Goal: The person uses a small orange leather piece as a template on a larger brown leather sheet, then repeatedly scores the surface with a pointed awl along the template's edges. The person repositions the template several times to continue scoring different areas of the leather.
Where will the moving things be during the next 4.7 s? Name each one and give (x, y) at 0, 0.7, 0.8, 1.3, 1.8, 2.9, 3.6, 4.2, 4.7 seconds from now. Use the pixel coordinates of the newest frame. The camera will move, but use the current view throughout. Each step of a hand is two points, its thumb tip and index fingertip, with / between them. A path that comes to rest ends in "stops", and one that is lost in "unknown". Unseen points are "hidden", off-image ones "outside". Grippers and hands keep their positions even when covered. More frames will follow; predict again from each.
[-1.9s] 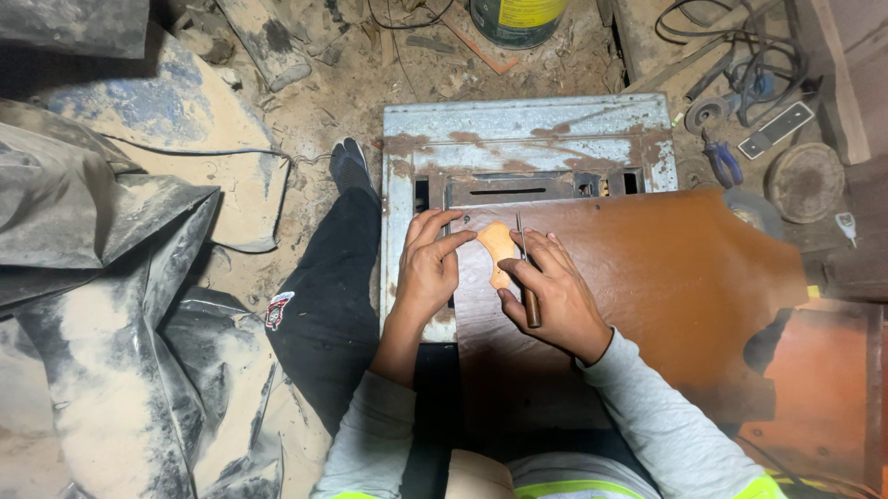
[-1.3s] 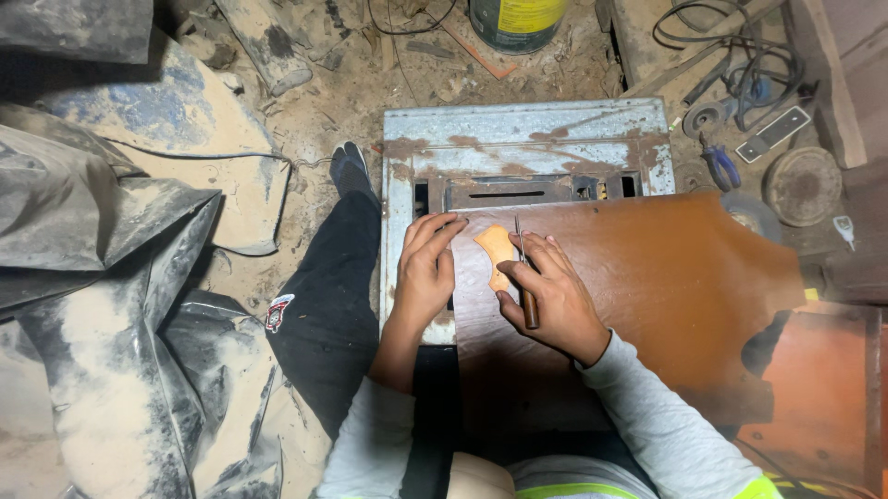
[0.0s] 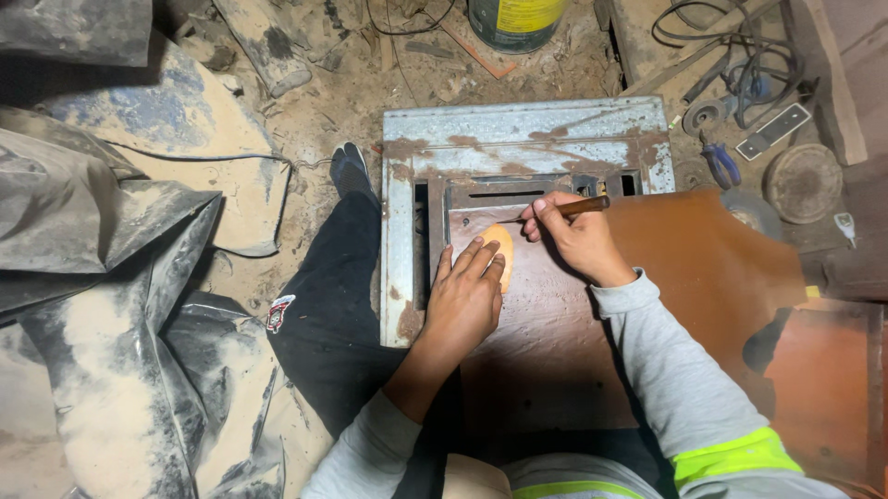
wooden-handled awl: (561, 211) (555, 217) (554, 224) (549, 307) (560, 348) (536, 343) (520, 182) (500, 181) (537, 153)
left hand: (495, 291)/(499, 258) (493, 286)/(501, 261) (494, 286)/(501, 262) (494, 292)/(502, 269) (490, 282)/(502, 270) (499, 288)/(501, 274) (517, 279)/(509, 263) stops
right hand: (538, 203)/(528, 217) (527, 199)/(524, 236) (529, 205)/(526, 241) (529, 284)/(532, 311) (538, 331)/(533, 346) (514, 326)/(528, 338) (494, 196)/(493, 209) (478, 192)/(484, 207) (517, 163)/(521, 169)

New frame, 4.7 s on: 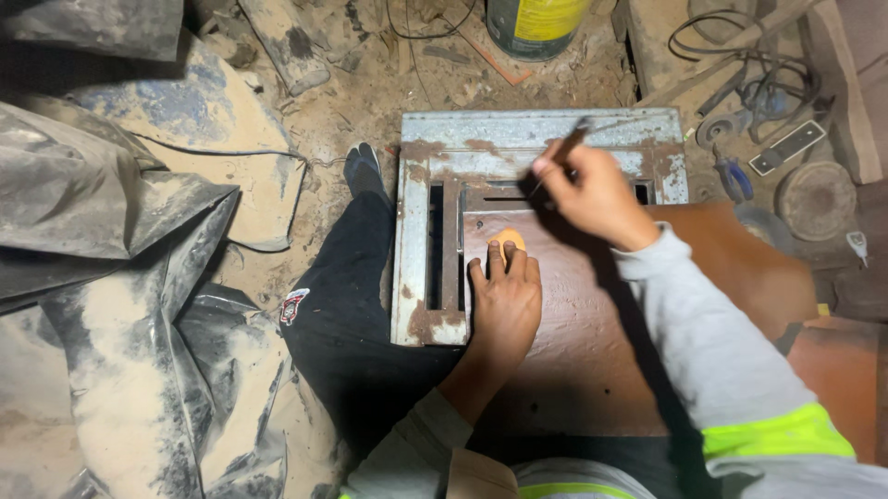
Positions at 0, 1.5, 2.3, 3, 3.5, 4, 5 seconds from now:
small orange leather template: (508, 243) (515, 275) (518, 258) (479, 245) (471, 245) (558, 259) (544, 253)
wooden-handled awl: (558, 158) (525, 227) (615, 228) (618, 258) (601, 256) (587, 270) (567, 270)
large brown leather sheet: (627, 319) (627, 319) (627, 319) (627, 319) (640, 315) stops
left hand: (526, 281)/(520, 268) (520, 295)/(487, 236) (520, 294)/(503, 241) (478, 277)/(467, 245) (448, 259)/(454, 244) (511, 211)/(533, 208) (497, 236)/(525, 224)
right hand: (538, 167)/(541, 173) (508, 243)/(514, 240) (587, 226)/(582, 218) (605, 256)/(603, 240) (587, 258)/(583, 243) (579, 286)/(572, 268) (541, 287)/(550, 272)

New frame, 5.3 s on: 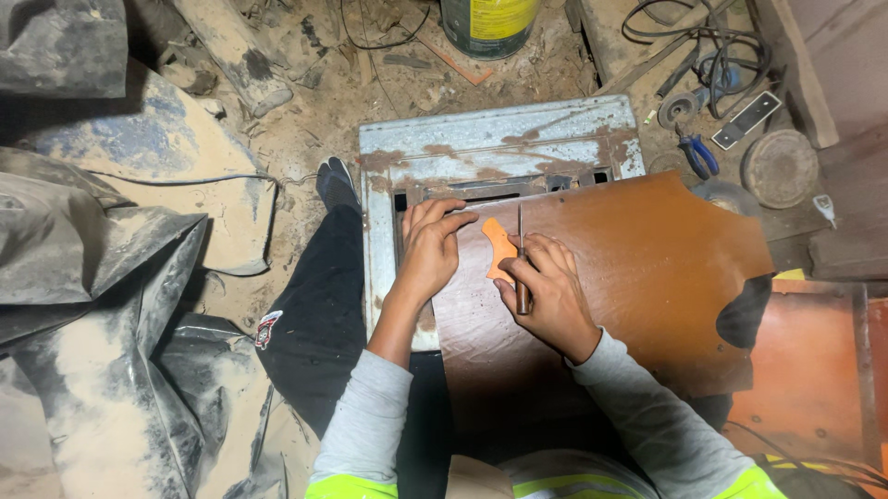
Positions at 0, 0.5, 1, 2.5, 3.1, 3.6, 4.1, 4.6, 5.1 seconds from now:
wooden-handled awl: (520, 265) (520, 266) (519, 267) (519, 265) (525, 262) (555, 225) (548, 229) (543, 217) (548, 216)
left hand: (450, 230)/(474, 218) (452, 242)/(479, 229) (451, 241)/(478, 230) (458, 249)/(475, 231) (491, 273)/(498, 249) (501, 280)/(499, 248) stops
right hand: (499, 284)/(505, 269) (498, 285)/(504, 271) (501, 284)/(503, 270) (501, 283)/(504, 267) (505, 276)/(511, 242) (568, 201)/(535, 216) (549, 205)/(526, 222) (536, 192)/(519, 221) (548, 187)/(523, 215)

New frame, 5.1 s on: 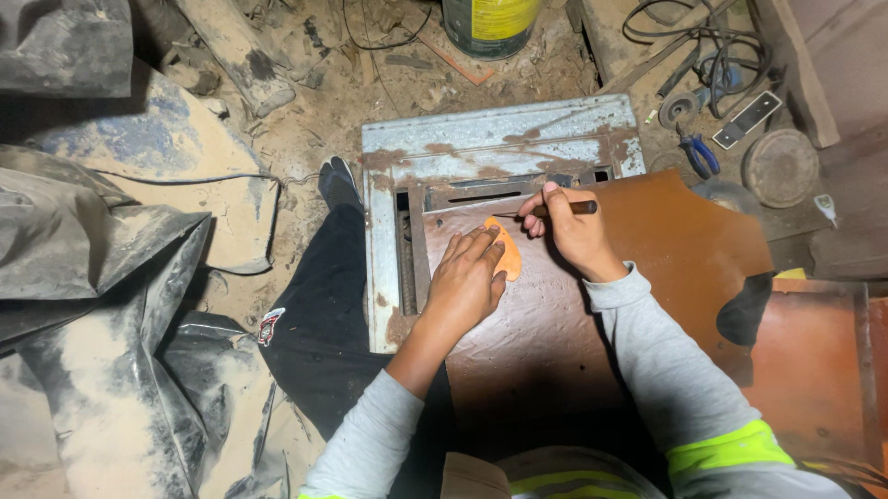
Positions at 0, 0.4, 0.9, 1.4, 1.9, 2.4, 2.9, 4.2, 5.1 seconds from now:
small orange leather template: (508, 249) (507, 249) (508, 251) (507, 252) (508, 253) (507, 250) (489, 228) (486, 226) (497, 251)
wooden-handled awl: (549, 211) (549, 210) (559, 243) (574, 310) (544, 298) (550, 306) (541, 167) (493, 167) (522, 212)
left hand: (501, 277)/(501, 246) (500, 276)/(500, 245) (501, 277)/(499, 246) (501, 277)/(502, 250) (491, 261)/(502, 251) (488, 267)/(498, 256) (524, 269)/(505, 242) (525, 262)/(507, 242) (499, 270)/(468, 215)
right hand: (549, 181)/(524, 210) (548, 183)/(523, 212) (555, 220)/(533, 243) (571, 285)/(541, 298) (528, 293)/(518, 292) (533, 300)/(533, 298) (522, 184)/(524, 191) (482, 180)/(487, 179) (502, 230)/(503, 234)

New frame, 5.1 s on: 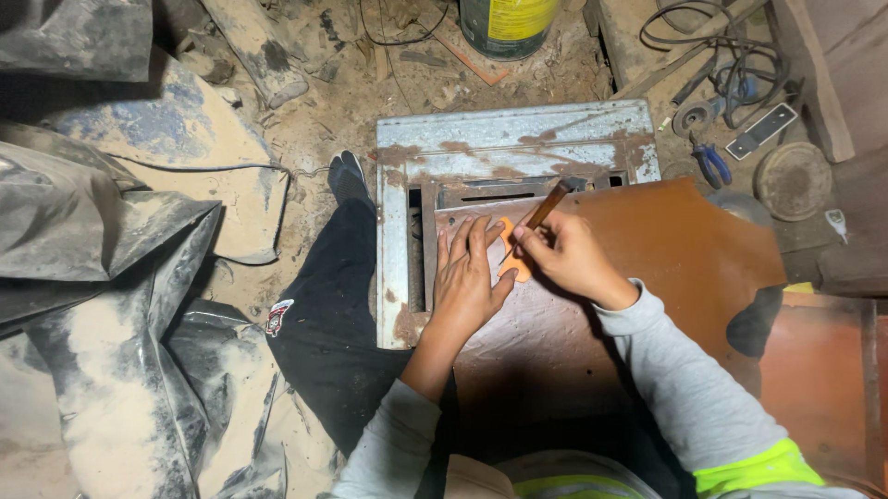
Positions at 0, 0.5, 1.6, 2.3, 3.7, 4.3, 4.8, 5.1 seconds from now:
small orange leather template: (512, 254) (505, 253) (518, 250) (527, 252) (450, 271) (540, 256) stops
wooden-handled awl: (540, 215) (521, 216) (603, 262) (600, 264) (729, 231) (631, 260) (566, 271) (564, 271)
left hand: (513, 272)/(486, 216) (510, 273)/(479, 219) (518, 275)/(504, 216) (511, 259)/(521, 247) (427, 255)/(440, 256) (528, 237)/(528, 216) (498, 238)/(515, 228) (500, 240)/(519, 229)
right hand: (519, 232)/(519, 236) (505, 235)/(509, 237) (587, 255)/(580, 245) (588, 259)/(578, 250) (727, 215)/(724, 207) (613, 254)/(611, 238) (549, 296)/(544, 271) (545, 295)/(544, 275)

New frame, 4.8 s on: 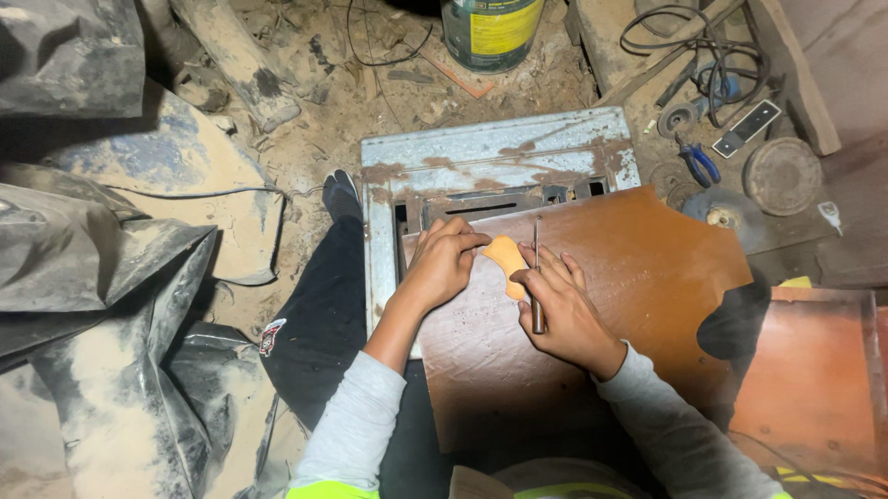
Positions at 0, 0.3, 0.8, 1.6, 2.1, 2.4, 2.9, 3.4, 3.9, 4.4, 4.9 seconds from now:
left hand: (471, 251)/(487, 241) (474, 253)/(492, 241) (463, 254)/(492, 242) (455, 250)/(475, 246) (455, 252)/(479, 248) (455, 254)/(479, 249) (454, 248)/(476, 238) (455, 251)/(479, 249) (454, 251)/(478, 248) (455, 253)/(479, 248) (504, 289)/(506, 261)

